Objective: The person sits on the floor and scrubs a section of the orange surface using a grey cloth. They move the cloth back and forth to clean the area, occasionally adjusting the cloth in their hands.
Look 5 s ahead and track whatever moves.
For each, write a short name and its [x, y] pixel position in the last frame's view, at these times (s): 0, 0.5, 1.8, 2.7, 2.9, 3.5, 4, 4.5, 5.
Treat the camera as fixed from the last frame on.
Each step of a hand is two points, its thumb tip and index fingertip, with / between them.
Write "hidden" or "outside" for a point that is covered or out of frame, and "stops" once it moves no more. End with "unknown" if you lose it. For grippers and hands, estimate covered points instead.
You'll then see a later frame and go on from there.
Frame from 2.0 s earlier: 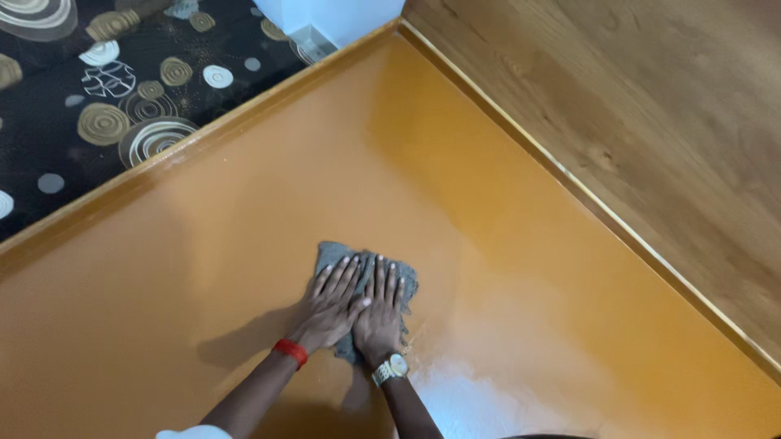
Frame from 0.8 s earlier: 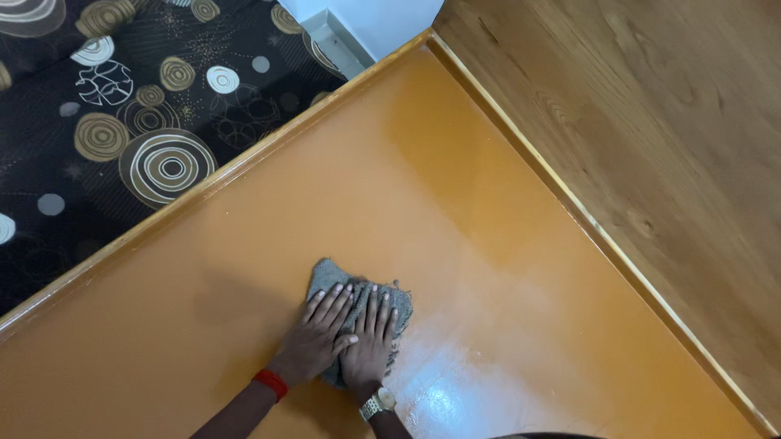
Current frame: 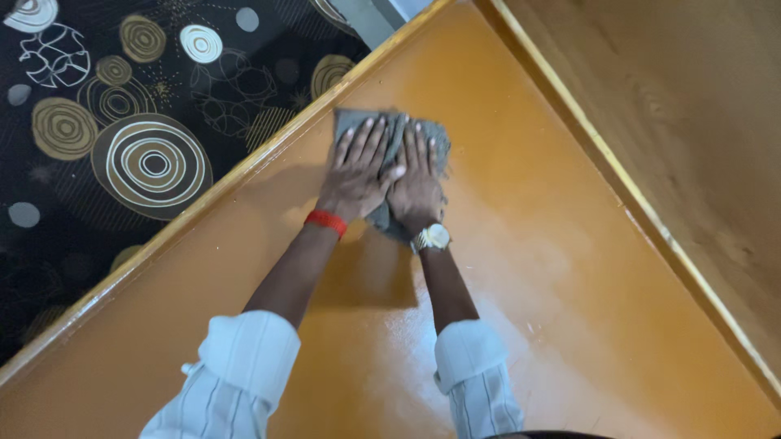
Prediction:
grey cloth: [390, 162] [387, 163] [346, 192] [336, 216] [342, 212] [328, 287] [363, 271] [296, 321] [336, 390]
left hand: [400, 169]/[386, 129] [394, 182]/[377, 140] [345, 199]/[336, 163] [331, 228]/[324, 192] [337, 222]/[331, 187] [329, 304]/[330, 262] [361, 284]/[363, 239] [281, 336]/[291, 291] [320, 410]/[337, 373]
right hand: [393, 166]/[404, 131] [387, 175]/[403, 141] [343, 199]/[357, 165] [334, 230]/[347, 190] [338, 220]/[353, 185] [326, 298]/[346, 266] [358, 277]/[384, 243] [296, 333]/[317, 294] [360, 401]/[361, 368]

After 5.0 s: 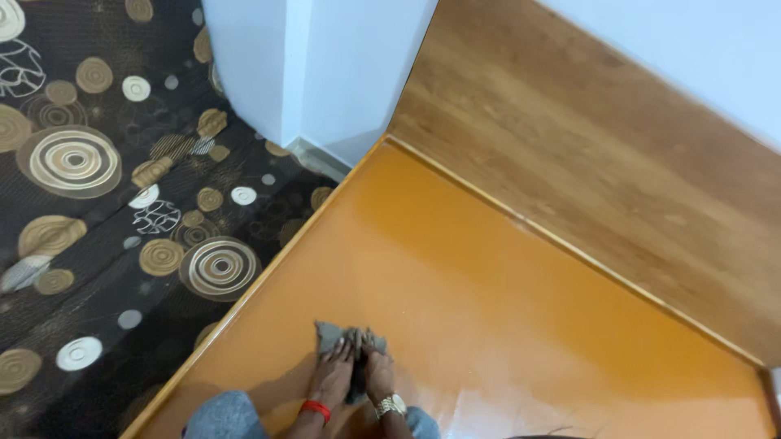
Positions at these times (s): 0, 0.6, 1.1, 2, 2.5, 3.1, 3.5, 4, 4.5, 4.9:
grey cloth: [351, 354] [385, 339] [370, 351] [303, 335] [305, 348] [319, 347] [378, 322] [380, 363] [408, 320] [438, 338]
left hand: [346, 366]/[350, 345] [370, 330]/[371, 321] [374, 347]/[371, 324] [308, 356]/[324, 325] [308, 374]/[321, 336] [325, 374]/[332, 338] [385, 341]/[393, 313] [391, 388]/[403, 360] [415, 342]/[427, 314] [436, 365]/[460, 342]
right hand: [366, 354]/[361, 336] [403, 328]/[395, 323] [387, 333]/[383, 327] [323, 363]/[327, 336] [326, 374]/[327, 347] [347, 370]/[341, 348] [402, 352]/[397, 328] [404, 394]/[403, 372] [431, 348]/[427, 323] [461, 377]/[460, 353]

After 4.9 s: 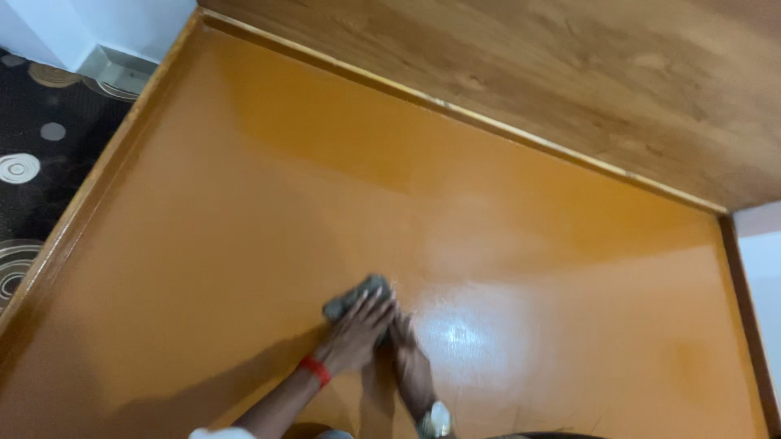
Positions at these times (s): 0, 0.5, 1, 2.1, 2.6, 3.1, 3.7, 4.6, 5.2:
grey cloth: [364, 306] [375, 315] [408, 266] [311, 331] [313, 237] [276, 330] [299, 245] [303, 363] [300, 388]
left hand: [366, 341]/[394, 305] [377, 359]/[402, 326] [413, 281]/[430, 256] [308, 362]/[320, 325] [305, 257]/[317, 229] [265, 367]/[287, 330] [298, 258]/[309, 232] [291, 389]/[291, 333] [277, 393]/[290, 361]
right hand: [399, 351]/[394, 321] [410, 362]/[400, 334] [439, 298]/[435, 275] [333, 374]/[332, 333] [331, 267]/[330, 238] [292, 360]/[293, 331] [322, 265]/[319, 241] [333, 344]/[321, 349] [349, 376]/[338, 336]

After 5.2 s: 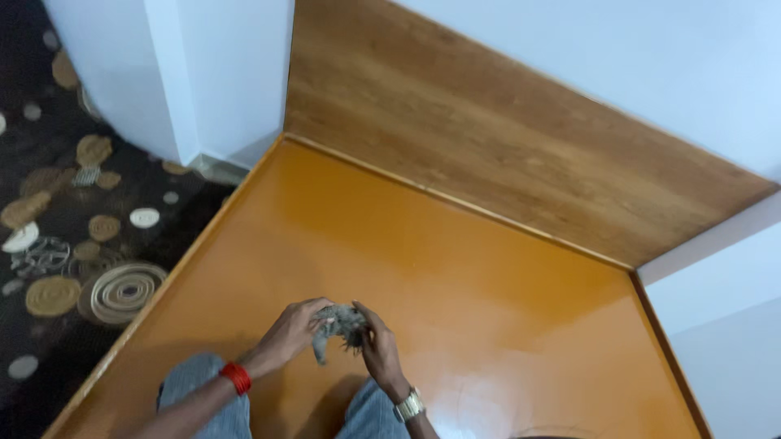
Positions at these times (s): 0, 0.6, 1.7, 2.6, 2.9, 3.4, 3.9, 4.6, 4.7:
grey cloth: [338, 328] [352, 278] [346, 264] [323, 266] [338, 259] [356, 252] [350, 259] [351, 334] [345, 349]
left hand: [327, 324]/[333, 309] [341, 245]/[332, 249] [310, 251]/[312, 238] [274, 230]/[290, 223] [335, 222]/[346, 222] [357, 256]/[343, 196] [337, 231]/[348, 224] [324, 348]/[334, 342] [319, 357]/[326, 351]
right hand: [366, 326]/[360, 301] [390, 268]/[395, 260] [364, 250]/[367, 251] [383, 267]/[371, 260] [367, 247]/[357, 237] [367, 233]/[370, 222] [386, 250]/[385, 239] [369, 355]/[364, 346] [363, 366]/[359, 355]

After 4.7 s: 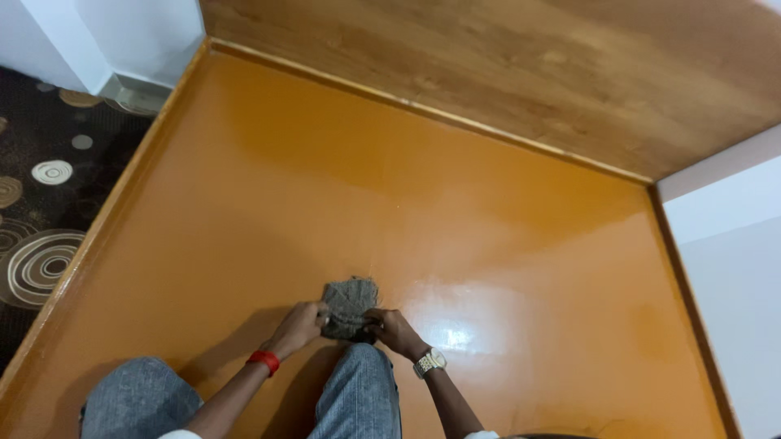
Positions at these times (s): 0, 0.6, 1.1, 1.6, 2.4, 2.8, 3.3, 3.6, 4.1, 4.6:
grey cloth: [349, 307] [332, 301] [381, 273] [400, 293] [413, 317] [439, 264] [456, 243] [421, 291] [425, 294] [422, 298]
left hand: [322, 318]/[329, 311] [334, 334]/[329, 299] [377, 294]/[381, 271] [403, 311]/[407, 286] [426, 340]/[434, 305] [447, 284]/[451, 258] [458, 264]/[461, 237] [431, 317]/[436, 286] [435, 319]/[440, 288] [429, 327]/[433, 297]
right hand: [369, 323]/[364, 312] [339, 342]/[338, 305] [383, 303]/[386, 274] [406, 321]/[407, 296] [418, 351]/[420, 325] [452, 292]/[450, 271] [463, 269]/[465, 244] [424, 322]/[429, 301] [434, 324]/[432, 302] [430, 327]/[433, 306]

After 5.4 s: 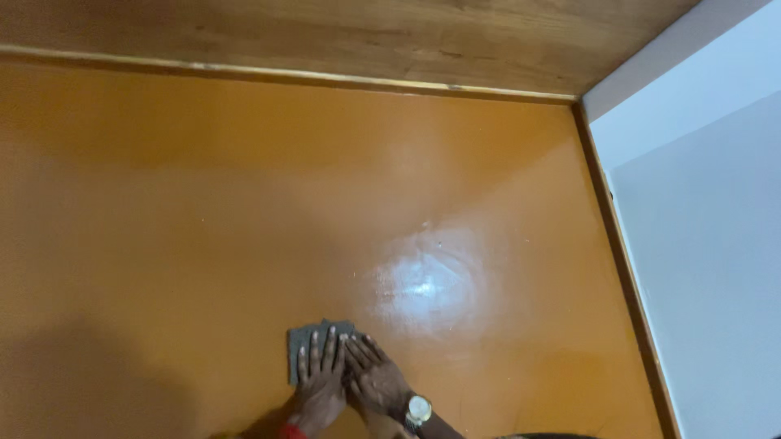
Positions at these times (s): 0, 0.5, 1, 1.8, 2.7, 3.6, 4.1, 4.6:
grey cloth: [323, 350] [360, 330] [386, 256] [411, 238] [435, 273] [456, 321] [452, 261] [468, 352]
left hand: [341, 380]/[337, 339] [366, 362]/[372, 330] [386, 279]/[399, 250] [418, 260]/[422, 234] [442, 293]/[448, 269] [458, 342]/[472, 318] [460, 282]/[460, 257] [472, 376]/[481, 355]
right hand: [351, 378]/[348, 347] [377, 366]/[379, 333] [404, 282]/[403, 256] [431, 265]/[426, 238] [452, 302]/[452, 276] [472, 357]/[472, 328] [463, 292]/[466, 265] [473, 395]/[480, 365]

